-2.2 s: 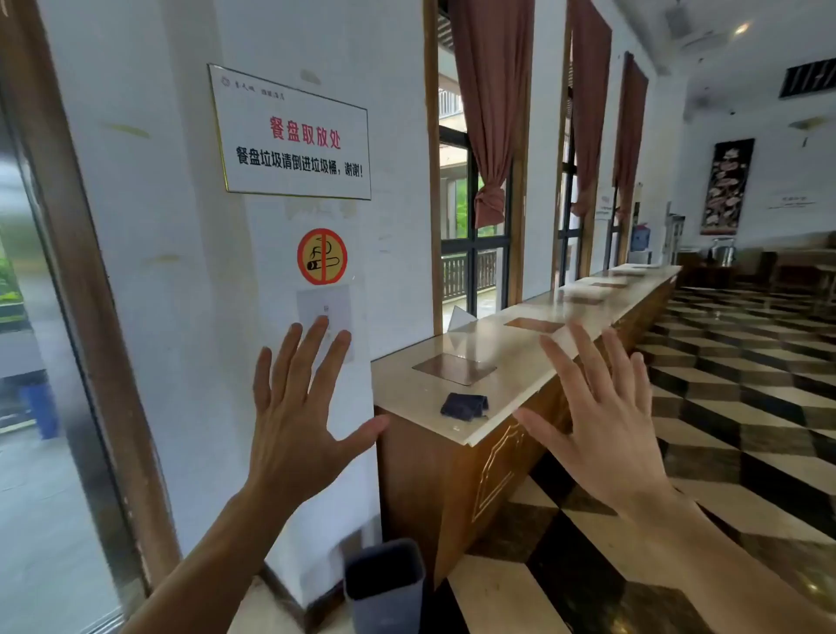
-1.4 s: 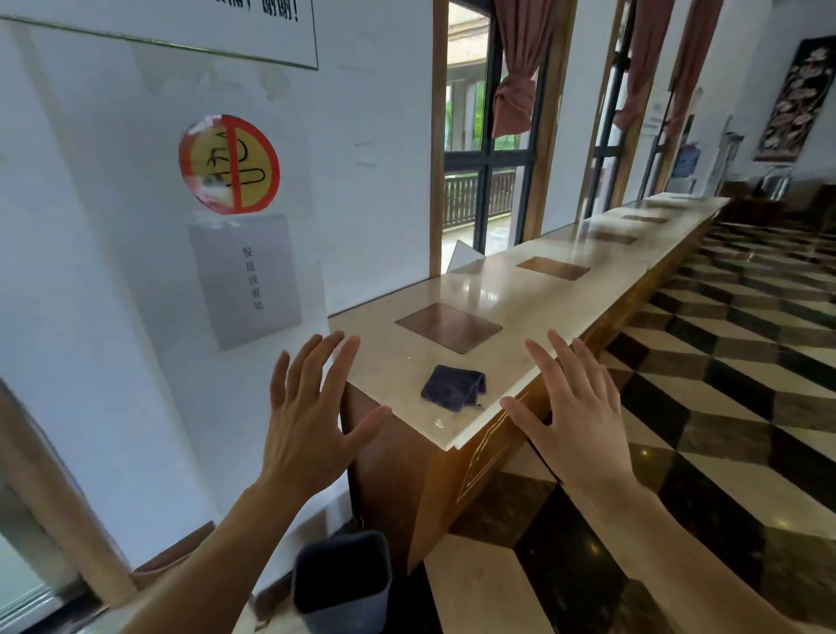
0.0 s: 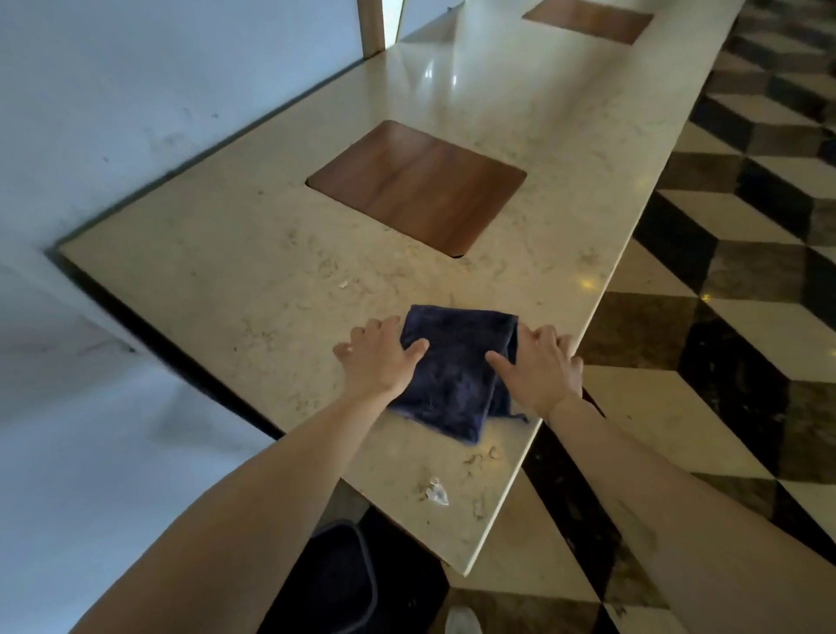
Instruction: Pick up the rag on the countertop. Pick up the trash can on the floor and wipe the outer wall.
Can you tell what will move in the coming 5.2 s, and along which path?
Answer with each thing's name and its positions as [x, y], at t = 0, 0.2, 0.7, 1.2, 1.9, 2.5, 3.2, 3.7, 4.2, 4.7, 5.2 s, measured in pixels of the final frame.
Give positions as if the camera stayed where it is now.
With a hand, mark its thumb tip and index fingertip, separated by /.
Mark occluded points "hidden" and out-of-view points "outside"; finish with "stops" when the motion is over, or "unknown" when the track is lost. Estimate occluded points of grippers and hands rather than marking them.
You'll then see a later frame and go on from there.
dark blue rag: [456, 370] [454, 368] [455, 357] [303, 378] hidden hidden outside outside outside outside outside
left hand: [422, 336]/[397, 328] [419, 330]/[408, 332] [412, 314]/[406, 308] [176, 257]/[142, 211] unknown
right hand: [491, 350]/[517, 337] [491, 347]/[514, 335] [504, 328]/[526, 302] [539, 266]/[619, 163] unknown

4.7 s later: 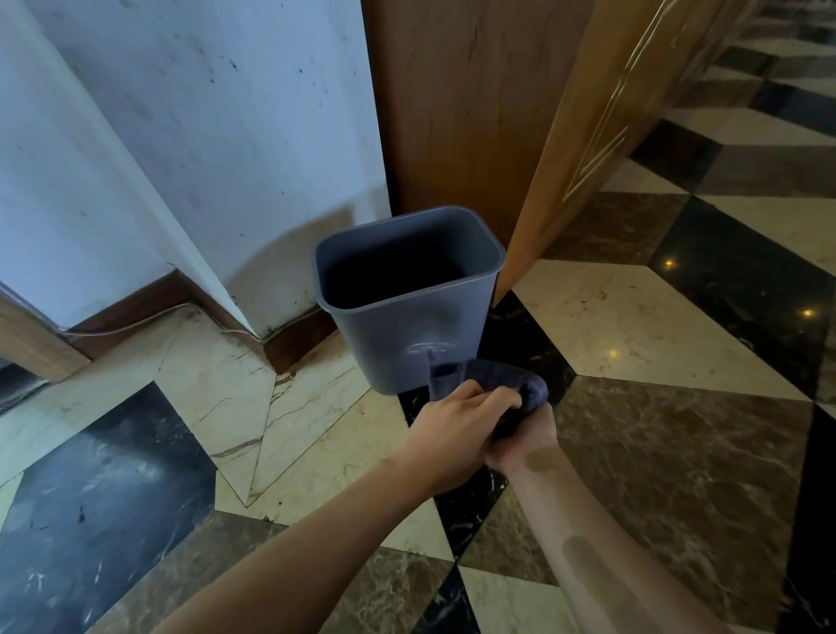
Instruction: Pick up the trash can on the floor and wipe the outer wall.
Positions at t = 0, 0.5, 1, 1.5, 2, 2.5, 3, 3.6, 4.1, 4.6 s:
dark blue rag: [503, 387] [513, 401] [531, 382] [526, 349] [446, 366] [463, 336] [478, 418] [494, 381] [504, 384] [510, 400]
gray plastic trash can: [410, 297] [410, 297] [411, 333] [410, 383] [430, 388] [420, 386] [414, 381] stops
left hand: [488, 428]/[508, 402] [378, 319]/[366, 292] [382, 280]/[366, 291] [388, 295]/[372, 307] [390, 323]/[378, 332] [382, 323]/[360, 343] [376, 328]/[347, 351] [387, 365]/[368, 379] [522, 278]/[478, 293] [513, 280]/[495, 299]
right hand: [512, 390]/[483, 386] [567, 367]/[510, 361] [585, 344]/[523, 340] [525, 343]/[516, 318] [393, 385]/[412, 341] [422, 342]/[443, 303] [439, 422]/[449, 386] [492, 368]/[516, 349] [503, 384]/[524, 364] [503, 386]/[529, 375]

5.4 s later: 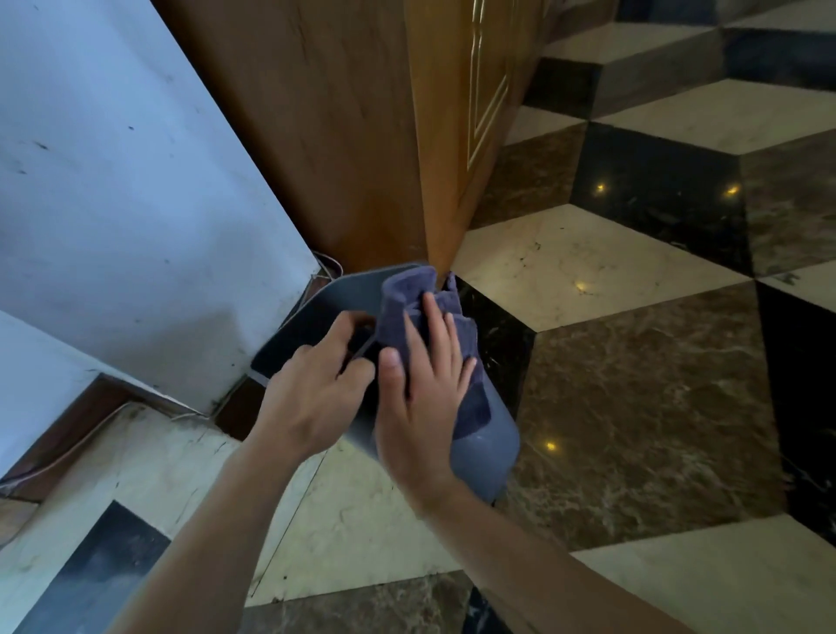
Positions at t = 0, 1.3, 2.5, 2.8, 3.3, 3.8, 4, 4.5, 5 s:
dark blue rag: [431, 337] [468, 389] [423, 412] [436, 391] [503, 364] [461, 362] [388, 375] [367, 368] [443, 405]
gray plastic trash can: [389, 386] [373, 377] [309, 424] [315, 434] [338, 402] [338, 426] [335, 424] [335, 435] [350, 420]
left hand: [364, 361]/[381, 332] [308, 317]/[321, 351] [264, 311]/[259, 321] [273, 320]/[259, 331] [268, 347]/[267, 350] [303, 363]/[316, 347] [331, 369]/[340, 349] [295, 343]/[310, 356] [302, 333]/[301, 366]
right hand: [398, 348]/[400, 304] [430, 386]/[434, 347] [386, 409]/[393, 371] [449, 388]/[443, 374] [525, 355]/[524, 339] [469, 366]/[450, 362] [384, 389]/[371, 357] [328, 369]/[337, 329] [423, 410]/[427, 385]

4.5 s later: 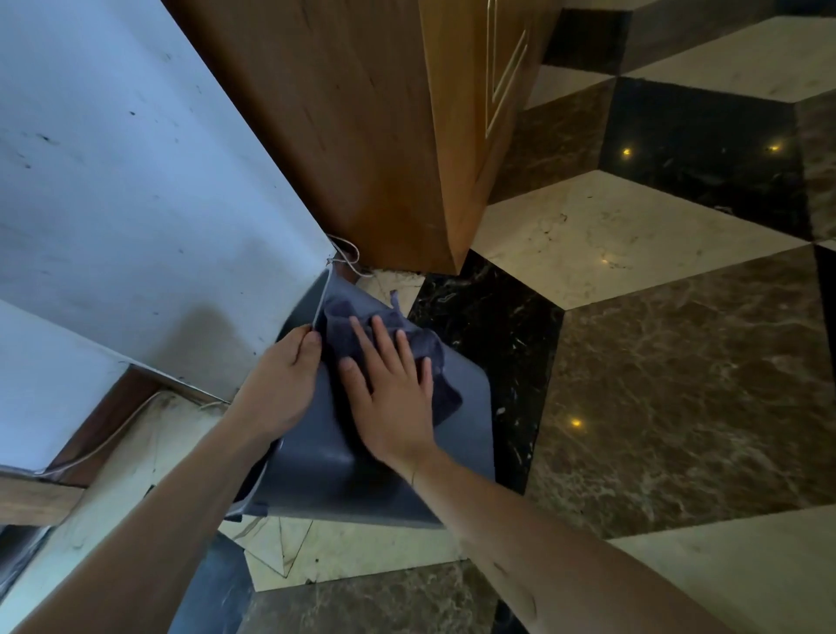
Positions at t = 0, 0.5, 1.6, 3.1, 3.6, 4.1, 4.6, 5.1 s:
dark blue rag: [389, 356] [470, 390] [467, 392] [534, 399] [505, 394] [407, 337] [409, 341] [479, 373]
gray plastic trash can: [359, 425] [374, 410] [363, 415] [368, 388] [363, 420] [359, 425] [361, 421] [358, 407]
left hand: [314, 332]/[330, 345] [320, 321]/[320, 356] [326, 339]/[344, 329] [297, 308]/[289, 323] [297, 336]/[312, 340] [327, 313]/[337, 346] [311, 314]/[321, 351] [299, 313]/[302, 356]
right hand: [349, 358]/[356, 315] [449, 396]/[453, 369] [453, 385]/[479, 365] [546, 372]/[550, 368] [509, 378]/[509, 367] [397, 365]/[399, 327] [385, 353]/[401, 317] [473, 374]/[474, 357]

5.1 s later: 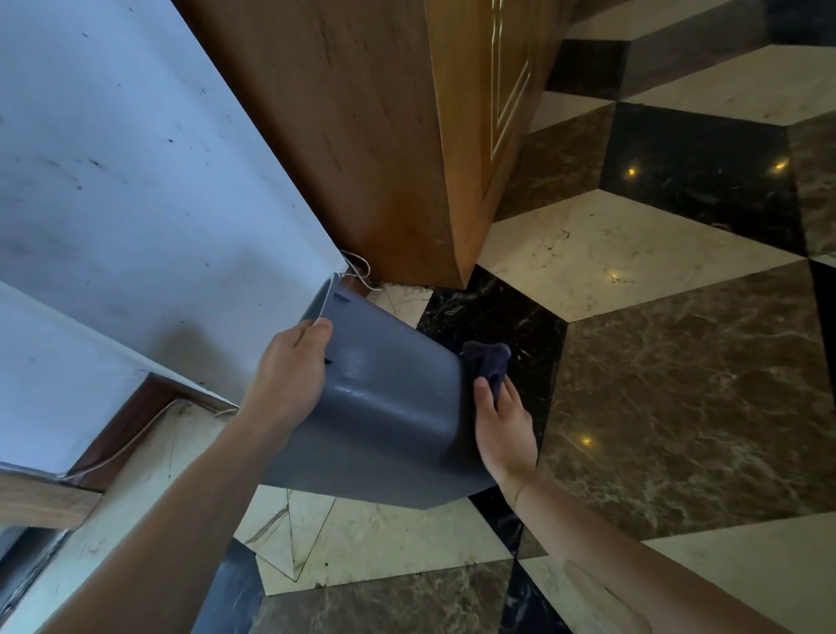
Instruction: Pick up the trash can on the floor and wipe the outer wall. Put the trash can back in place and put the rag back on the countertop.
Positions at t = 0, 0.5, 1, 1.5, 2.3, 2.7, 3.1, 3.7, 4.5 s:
dark blue rag: [485, 379] [371, 349] [475, 374] [502, 422] [504, 440] [542, 345] [516, 310] [471, 305] [455, 295]
gray plastic trash can: [372, 405] [372, 420] [362, 416] [352, 427] [369, 390] [394, 386] [388, 384] [341, 394] [341, 371]
left hand: [319, 318]/[322, 357] [317, 325]/[345, 344] [300, 335]/[308, 366] [282, 326]/[290, 364] [324, 320]/[322, 330] [323, 339]/[341, 339] [287, 368]/[306, 373] [238, 383]/[231, 363] [257, 403]/[260, 383]
right hand: [479, 379]/[480, 365] [349, 368]/[356, 322] [477, 370]/[472, 364] [500, 414]/[499, 431] [508, 405]/[498, 416] [539, 296]/[536, 319] [489, 283]/[501, 294] [451, 296]/[457, 291] [439, 298]/[450, 284]

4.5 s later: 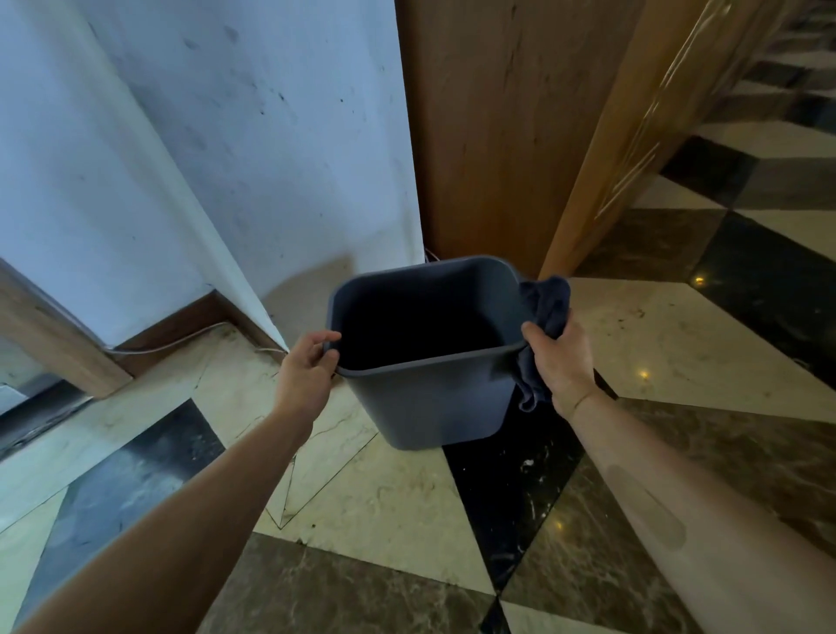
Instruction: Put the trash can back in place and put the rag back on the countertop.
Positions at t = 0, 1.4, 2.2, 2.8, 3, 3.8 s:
dark blue rag: [541, 327] hidden hidden hidden hidden outside

